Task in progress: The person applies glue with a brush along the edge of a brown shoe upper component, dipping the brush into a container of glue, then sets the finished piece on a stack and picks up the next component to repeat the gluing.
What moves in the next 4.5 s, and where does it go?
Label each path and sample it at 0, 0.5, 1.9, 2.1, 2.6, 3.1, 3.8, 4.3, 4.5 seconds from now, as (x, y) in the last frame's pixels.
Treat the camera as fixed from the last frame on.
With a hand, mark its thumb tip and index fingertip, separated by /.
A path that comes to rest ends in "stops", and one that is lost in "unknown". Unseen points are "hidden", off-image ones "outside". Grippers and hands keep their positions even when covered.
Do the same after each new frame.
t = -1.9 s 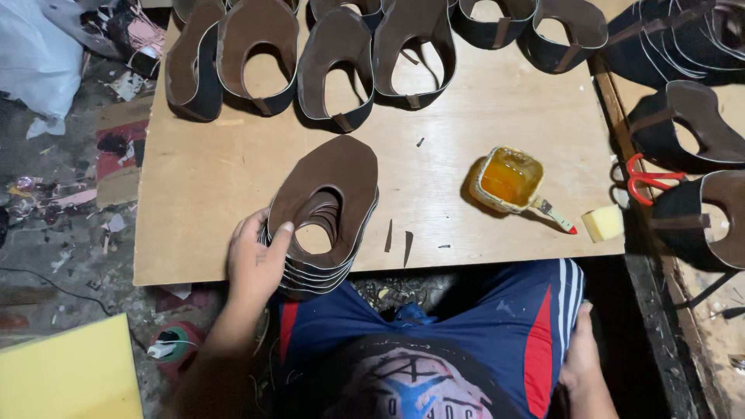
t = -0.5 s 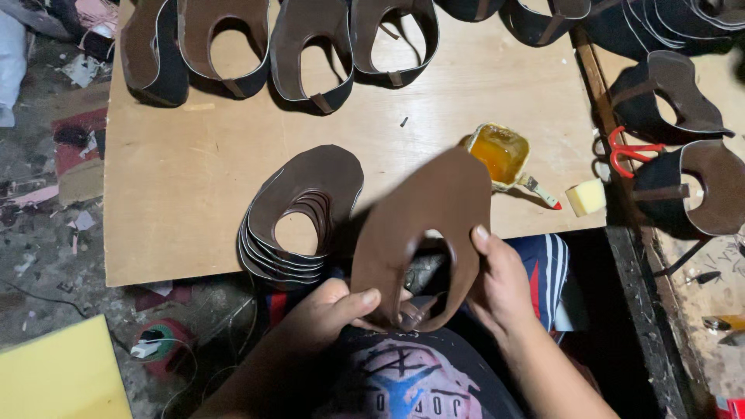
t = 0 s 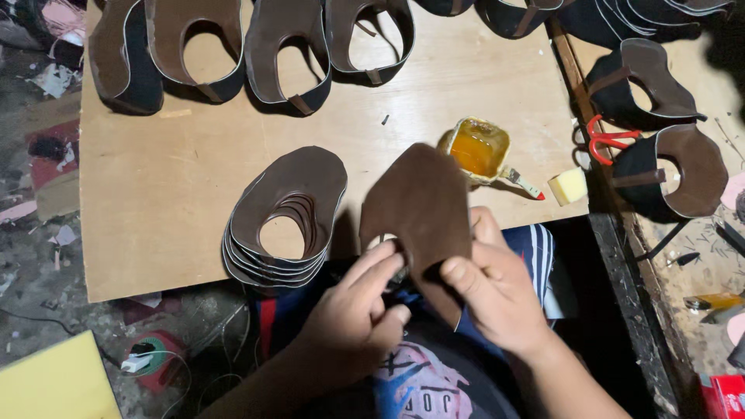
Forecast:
brown and black shoe upper: (419, 221) (477, 236) (375, 259) (381, 247) (394, 243) (397, 238) (393, 242) (402, 259) (393, 246)
cream glue brush with red tip: (519, 182) (519, 182) (538, 136) (534, 167) (518, 231) (516, 216) (497, 231) (519, 239) (524, 254)
left hand: (395, 319)/(395, 266) (429, 348)/(421, 307) (375, 260)/(388, 224) (389, 257)/(392, 205) (401, 254)/(404, 200) (403, 259)/(406, 203) (400, 250)/(399, 196) (408, 286)/(410, 249) (397, 271)/(396, 238)
right hand: (445, 269)/(424, 262) (531, 218)/(484, 212) (515, 147)/(526, 134) (511, 175)/(508, 171) (472, 241)/(482, 227) (467, 233)/(476, 220) (451, 244)/(460, 233) (473, 265)/(478, 250) (479, 275)/(487, 257)

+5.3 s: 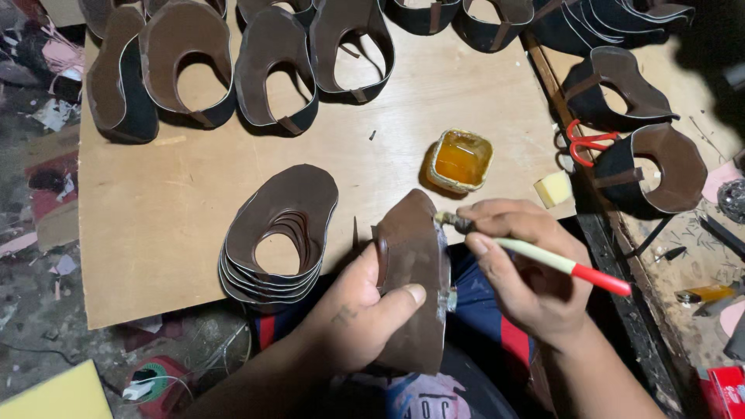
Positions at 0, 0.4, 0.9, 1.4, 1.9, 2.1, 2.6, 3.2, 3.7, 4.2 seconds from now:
brown and black shoe upper: (412, 270) (397, 247) (398, 241) (401, 234) (384, 238) (376, 238) (372, 229) (386, 230) (373, 228) (384, 227)
cream glue brush with red tip: (530, 251) (546, 279) (524, 308) (543, 292) (544, 207) (490, 159) (513, 188) (503, 248) (491, 265) (501, 274)
left hand: (420, 294)/(434, 241) (406, 270)/(397, 206) (411, 274)/(397, 193) (402, 270)/(399, 202) (366, 247)/(383, 224) (354, 260)/(370, 214) (383, 268)/(378, 199) (397, 277)/(388, 206) (390, 270)/(375, 201) (391, 263)/(399, 239)
right hand: (479, 243)/(483, 232) (495, 277)/(502, 260) (461, 281)/(476, 270) (498, 280)/(516, 246) (520, 206)/(524, 177) (474, 167)/(484, 156) (491, 187)/(483, 179) (466, 249)/(465, 235) (445, 273)/(447, 258) (452, 284)/(453, 271)

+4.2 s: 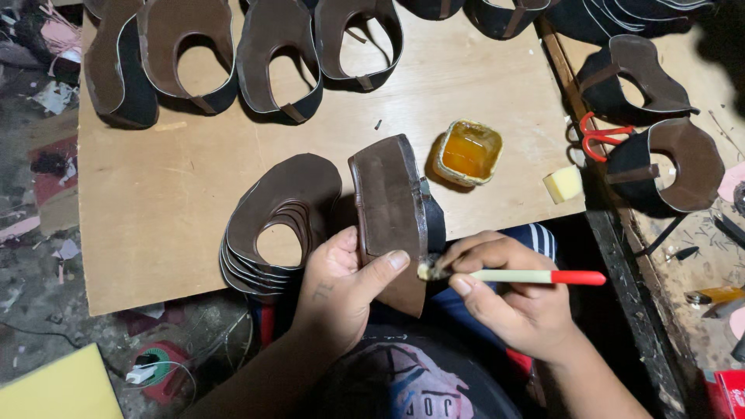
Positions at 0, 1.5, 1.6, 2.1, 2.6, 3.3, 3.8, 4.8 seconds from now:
brown and black shoe upper: (390, 223) (399, 244) (386, 240) (402, 243) (406, 251) (393, 238) (378, 210) (407, 235)
cream glue brush with red tip: (512, 276) (492, 150) (497, 143) (542, 222) (549, 231) (521, 264) (528, 281) (543, 277)
left hand: (397, 262)/(405, 236) (402, 263)/(401, 211) (394, 251)/(392, 197) (404, 257)/(410, 205) (411, 274)/(419, 209) (398, 249)/(391, 184) (385, 223)/(344, 161) (415, 247)/(427, 240)
right hand: (460, 284)/(462, 271) (474, 155)/(508, 117) (479, 151)/(507, 120) (513, 223)/(507, 204) (502, 227)/(498, 216) (474, 261)/(468, 247) (486, 273)/(493, 239) (512, 270)/(498, 241)

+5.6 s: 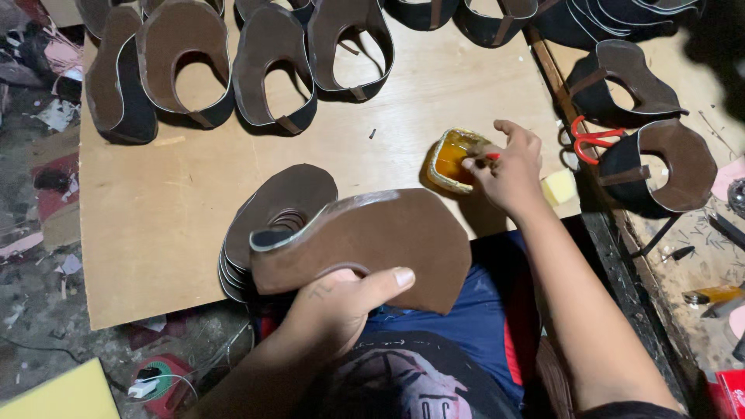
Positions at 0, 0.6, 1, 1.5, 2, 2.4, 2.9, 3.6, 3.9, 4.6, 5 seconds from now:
brown and black shoe upper: (372, 242) (386, 252) (389, 258) (379, 253) (386, 253) (377, 256) (374, 256) (372, 243) (370, 237) (362, 230) (347, 227)
cream glue brush with red tip: (483, 159) (535, 219) (518, 232) (514, 237) (521, 256) (504, 258) (522, 259) (525, 255) (538, 237) (521, 280) (500, 156)
left hand: (405, 269)/(425, 259) (397, 264)/(412, 245) (402, 275)/(419, 252) (388, 265)/(410, 247) (397, 266)/(416, 246) (394, 270)/(420, 251) (386, 260)/(402, 226) (388, 255)/(399, 230) (403, 270)/(421, 247) (391, 255)/(406, 243) (386, 271)/(406, 248)
right hand: (468, 163)/(480, 147) (501, 228)/(493, 212) (475, 244)/(471, 233) (468, 252)/(468, 240) (473, 255)/(483, 231) (458, 259)/(467, 247) (470, 261)/(476, 247) (475, 251)/(479, 237) (504, 236)/(502, 210) (477, 269)/(476, 254) (486, 158)/(505, 141)

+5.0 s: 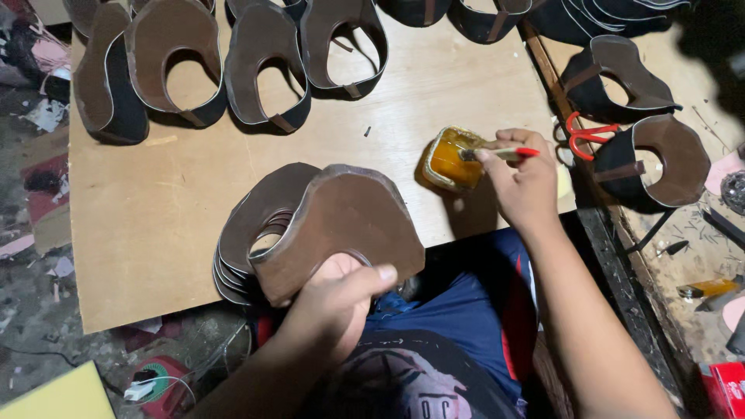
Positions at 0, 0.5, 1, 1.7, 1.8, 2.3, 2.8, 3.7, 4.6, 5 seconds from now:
brown and black shoe upper: (343, 227) (345, 218) (359, 224) (364, 230) (359, 225) (360, 209) (351, 205) (344, 196) (358, 204) (346, 199)
cream glue brush with red tip: (497, 154) (504, 175) (506, 235) (485, 239) (482, 247) (500, 245) (496, 259) (504, 273) (523, 232) (506, 263)
left hand: (383, 272)/(403, 248) (379, 244)/(390, 255) (391, 258)/(409, 250) (390, 256)/(402, 249) (388, 254)/(401, 247) (399, 265)/(406, 236) (392, 261)/(404, 235) (396, 247)/(402, 225) (405, 256)/(413, 233) (393, 246)/(399, 219)
right hand: (483, 156)/(502, 138) (488, 178)/(484, 178) (474, 233)/(477, 223) (453, 246)/(451, 238) (450, 256)/(451, 248) (472, 248)/(470, 231) (460, 260)/(459, 252) (462, 268)/(463, 259) (486, 229)/(485, 211) (465, 254)/(466, 240)

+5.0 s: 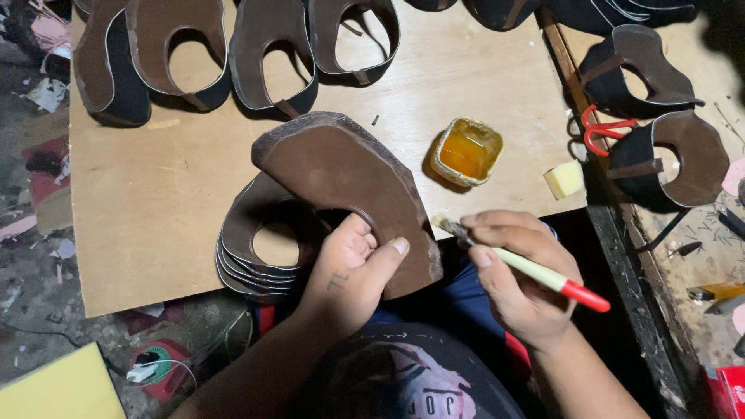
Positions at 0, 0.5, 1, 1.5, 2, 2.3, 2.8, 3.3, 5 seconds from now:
brown and black shoe upper: (355, 192) (336, 186) (408, 212) (407, 215) (458, 216) (523, 215) (481, 226) (453, 262) outside
cream glue brush with red tip: (524, 265) (507, 301) (529, 225) (514, 175) stops
left hand: (403, 242)/(410, 215) (381, 226)/(384, 200) (416, 282)/(441, 246) (401, 274)/(386, 262) (426, 271)/(419, 234) (340, 206)/(394, 210) (398, 278)/(398, 245) (366, 243)/(358, 225) (312, 259)/(310, 249)
right hand: (479, 253)/(480, 239) (464, 285)/(466, 278) (487, 217)/(487, 207) (530, 152)/(499, 171) (486, 223)/(497, 203) (565, 243)/(546, 207) (520, 241)/(518, 211) (472, 330)/(486, 317) unknown

